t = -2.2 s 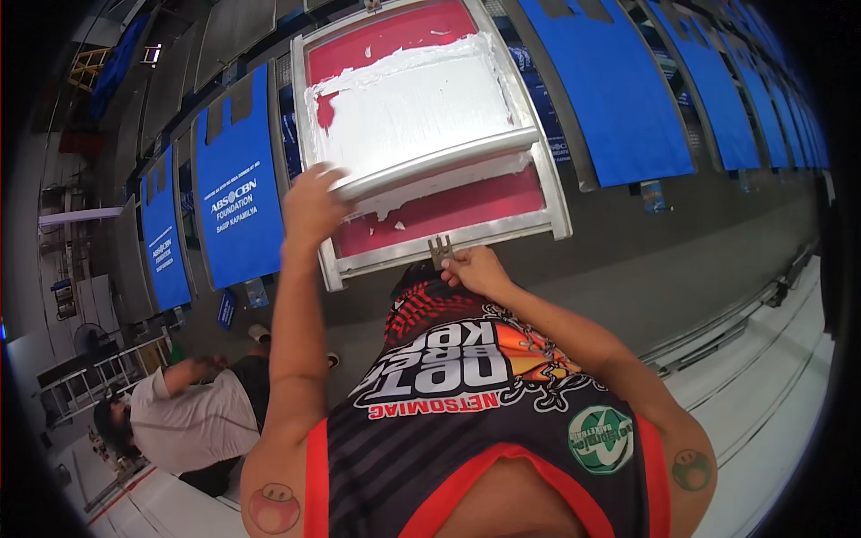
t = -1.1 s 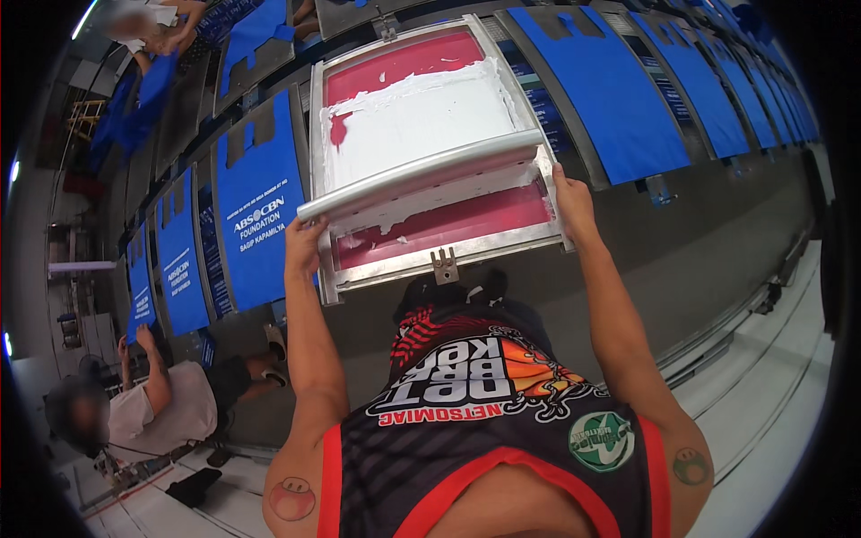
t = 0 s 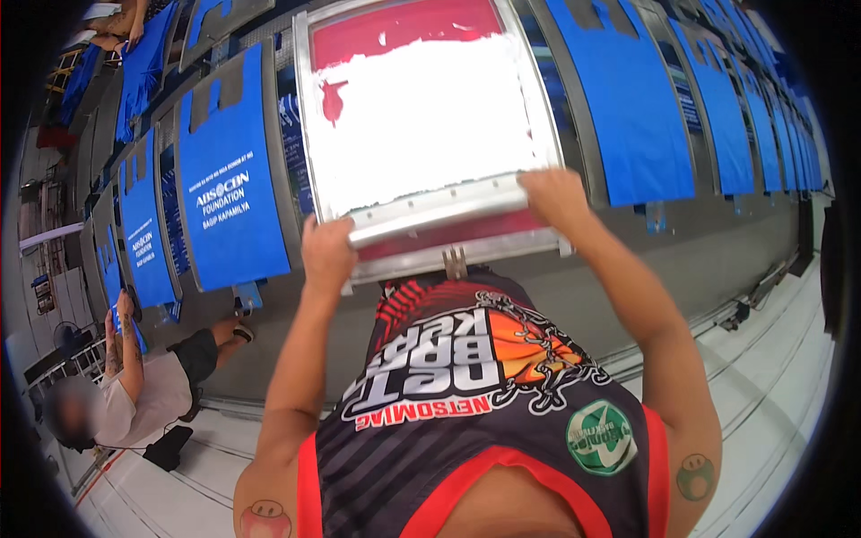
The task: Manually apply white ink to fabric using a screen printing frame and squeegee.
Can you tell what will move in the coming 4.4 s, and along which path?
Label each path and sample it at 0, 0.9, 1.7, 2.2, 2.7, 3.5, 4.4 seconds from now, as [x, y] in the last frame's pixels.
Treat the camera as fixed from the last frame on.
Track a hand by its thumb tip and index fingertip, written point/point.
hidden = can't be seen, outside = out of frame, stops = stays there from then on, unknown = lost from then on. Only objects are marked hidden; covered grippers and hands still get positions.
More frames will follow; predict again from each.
aluminum screen printing frame with red mesh: [424, 124] [424, 124] [424, 124] [437, 143] [442, 133] [474, 124] [634, 119]
long metal-handled squeegee: [436, 213] [409, 79] [404, 53] [406, 26] [442, 186] [441, 172] [618, 130]
left hand: [343, 238]/[350, 220] [330, 110]/[322, 94] [400, 69]/[396, 44] [385, 44]/[381, 23] [417, 190]/[430, 173] [328, 207]/[315, 185] [562, 142]/[543, 130]
right hand: [536, 190]/[533, 189] [510, 73]/[505, 65] [488, 182]/[503, 185] [458, 284]/[460, 286] [457, 271]/[461, 274] [598, 179]/[585, 191] [691, 159]/[679, 168]

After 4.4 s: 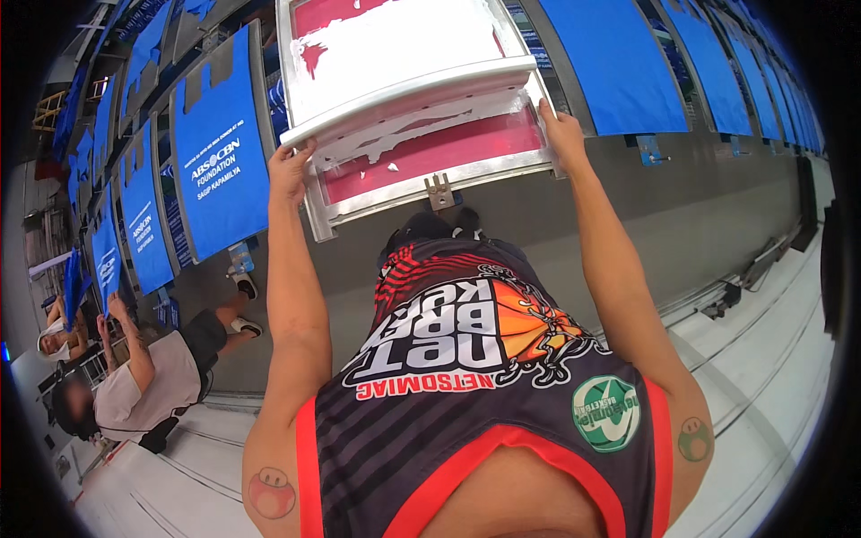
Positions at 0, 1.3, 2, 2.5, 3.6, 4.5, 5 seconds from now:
aluminum screen printing frame with red mesh: [410, 78] [396, 69] [396, 69] [396, 69] [408, 68] [611, 59] [609, 58]
long metal-handled squeegee: [410, 97] [423, 136] [408, 90] [379, 3] [415, 109] [599, 68] [608, 64]
left hand: [314, 139]/[305, 132] [328, 171]/[330, 152] [319, 122]/[324, 109] [379, 18]/[372, 3] [351, 140]/[342, 115] [519, 63]/[502, 55] [544, 66]/[524, 57]
right hand: [542, 99]/[544, 118] [529, 114]/[516, 108] [503, 69]/[500, 68] [466, 151]/[486, 146] [457, 213]/[464, 218] [691, 109]/[678, 118] [685, 93]/[675, 101]

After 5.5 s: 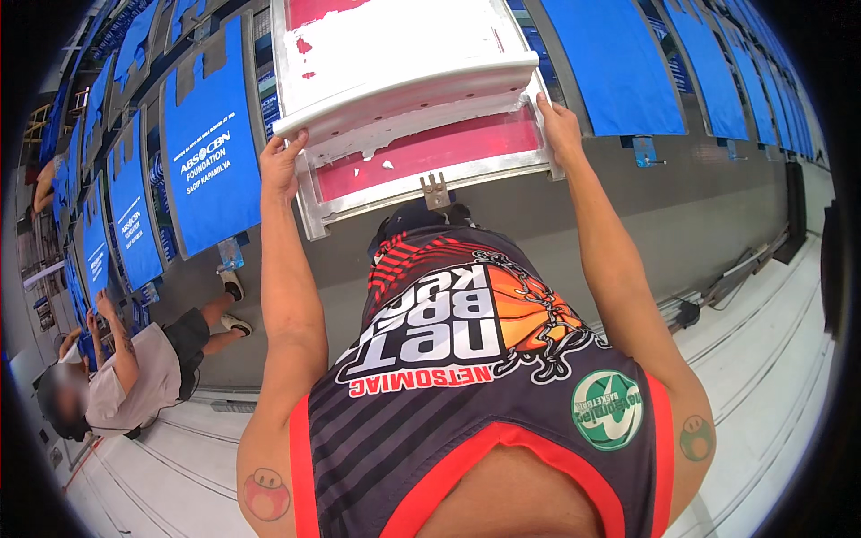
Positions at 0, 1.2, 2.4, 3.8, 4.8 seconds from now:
aluminum screen printing frame with red mesh: [404, 78] [398, 63] [405, 82] [399, 73] [583, 45]
long metal-handled squeegee: [406, 94] [417, 131] outside [413, 120] [597, 64]
left hand: [303, 134]/[297, 125] [322, 168]/[328, 149] outside [317, 162]/[302, 142] [531, 65]/[510, 55]
right hand: [539, 95]/[538, 105] [520, 104]/[509, 103] [434, 211]/[445, 225] [519, 142]/[511, 149] [679, 96]/[664, 112]

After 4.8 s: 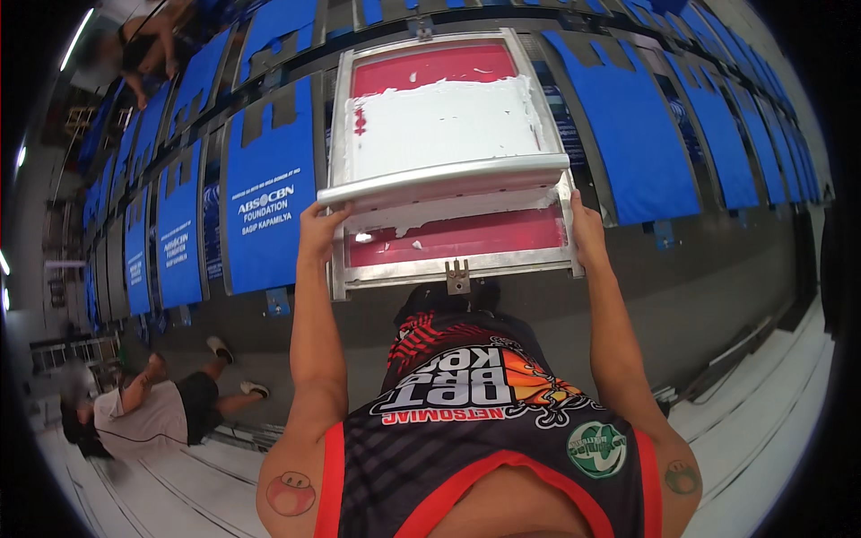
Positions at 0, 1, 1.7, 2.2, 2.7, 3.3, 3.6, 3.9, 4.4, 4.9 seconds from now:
long metal-handled squeegee: [444, 182] [461, 191] [435, 112] [442, 134] [444, 150] [435, 63] [431, 68] [436, 86] [459, 214] [440, 198]
left hand: [351, 207]/[343, 196] [378, 215]/[369, 200] [366, 136]/[363, 128] [365, 154]/[367, 145] [363, 167]/[367, 157] [434, 78]/[431, 58] [427, 76]/[422, 60] [433, 93]/[434, 78] [442, 220]/[453, 203] [350, 225]/[337, 202]
right hand: [575, 191]/[565, 213] [482, 281]/[483, 288] [515, 103]/[517, 101] [522, 122]/[526, 125] [525, 136]/[524, 137] [463, 288]/[472, 308] [473, 291]/[471, 301] [474, 287]/[474, 294] [468, 282]/[471, 292] [580, 199]/[573, 217]

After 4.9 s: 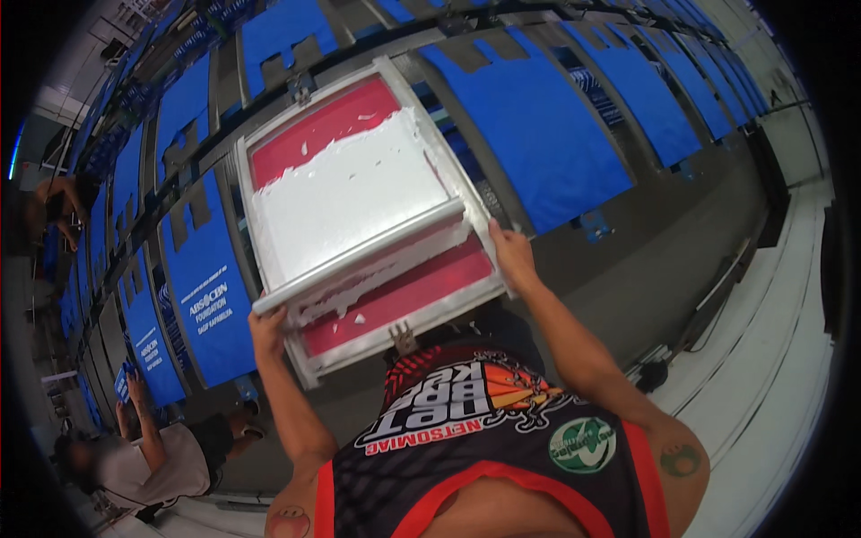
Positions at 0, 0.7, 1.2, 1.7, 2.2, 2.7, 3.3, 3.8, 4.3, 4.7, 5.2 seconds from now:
aluminum screen printing frame with red mesh: [366, 215] [531, 138] [530, 150] [526, 139] [526, 139] [526, 139] [526, 139] [519, 150] [529, 150] [526, 147] [520, 142]
long metal-handled squeegee: [361, 258] [534, 147] [534, 159] [565, 189] [552, 172] [536, 141] [512, 83] [500, 74] [498, 79] [582, 202] [530, 182]
left hand: [285, 311]/[269, 291] [470, 174]/[447, 173] [476, 191]/[455, 186] [493, 220]/[496, 205] [478, 204]/[480, 189] [465, 174]/[458, 160] [502, 95]/[492, 82] [497, 82]/[490, 68] [495, 88]/[485, 74] [569, 200]/[573, 189] [465, 211]/[444, 200]
right hand: [492, 222]/[493, 237] [628, 151]/[623, 170] [622, 155]/[616, 166] [618, 162]/[616, 160] [613, 152]/[606, 149] [598, 127]/[593, 121] [565, 71]/[561, 53] [585, 252]/[593, 263] [590, 248]/[592, 259] [582, 247]/[587, 258] [626, 154]/[619, 169]

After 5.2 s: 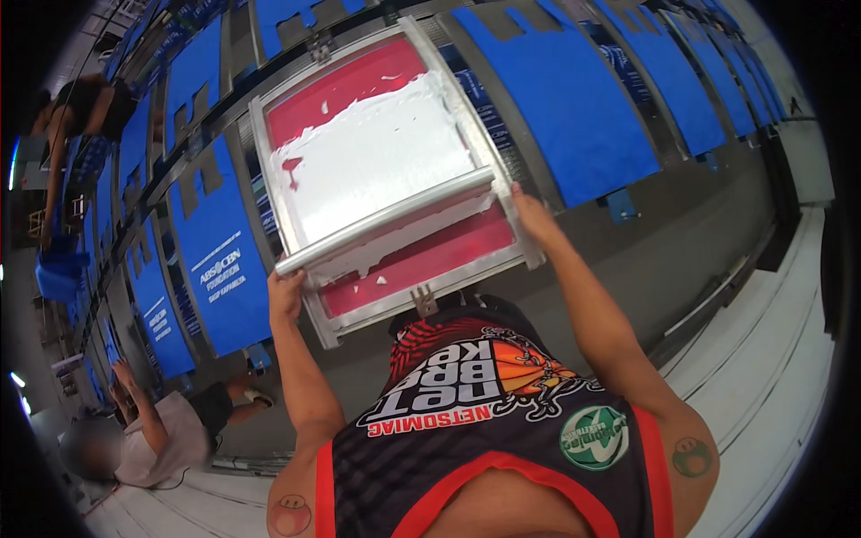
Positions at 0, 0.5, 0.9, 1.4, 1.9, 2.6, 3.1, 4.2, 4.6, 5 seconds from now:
aluminum screen printing frame with red mesh: [383, 178] [499, 135] [544, 115] [533, 108] [544, 116] stops
long metal-handled squeegee: [386, 225] [501, 161] [566, 126] [572, 128] [579, 133] [592, 138] [549, 66] [551, 53] [591, 94] [552, 54]
left hand: [299, 270]/[290, 255] [403, 195]/[390, 183] [505, 147]/[482, 143] [516, 153]/[493, 150] [519, 153]/[497, 147] [531, 171]/[510, 147] [483, 81]/[485, 68] [475, 47]/[484, 40] [518, 48]/[532, 48] [497, 52]/[510, 39]
right hand: [511, 186]/[513, 201] [631, 164]/[618, 179] [651, 136]/[646, 152] [647, 171]/[644, 174] [611, 218]/[611, 225] [650, 151]/[646, 116] [609, 63]/[599, 55] [611, 70]/[602, 59] [647, 143]/[644, 130] [598, 67]/[594, 55]

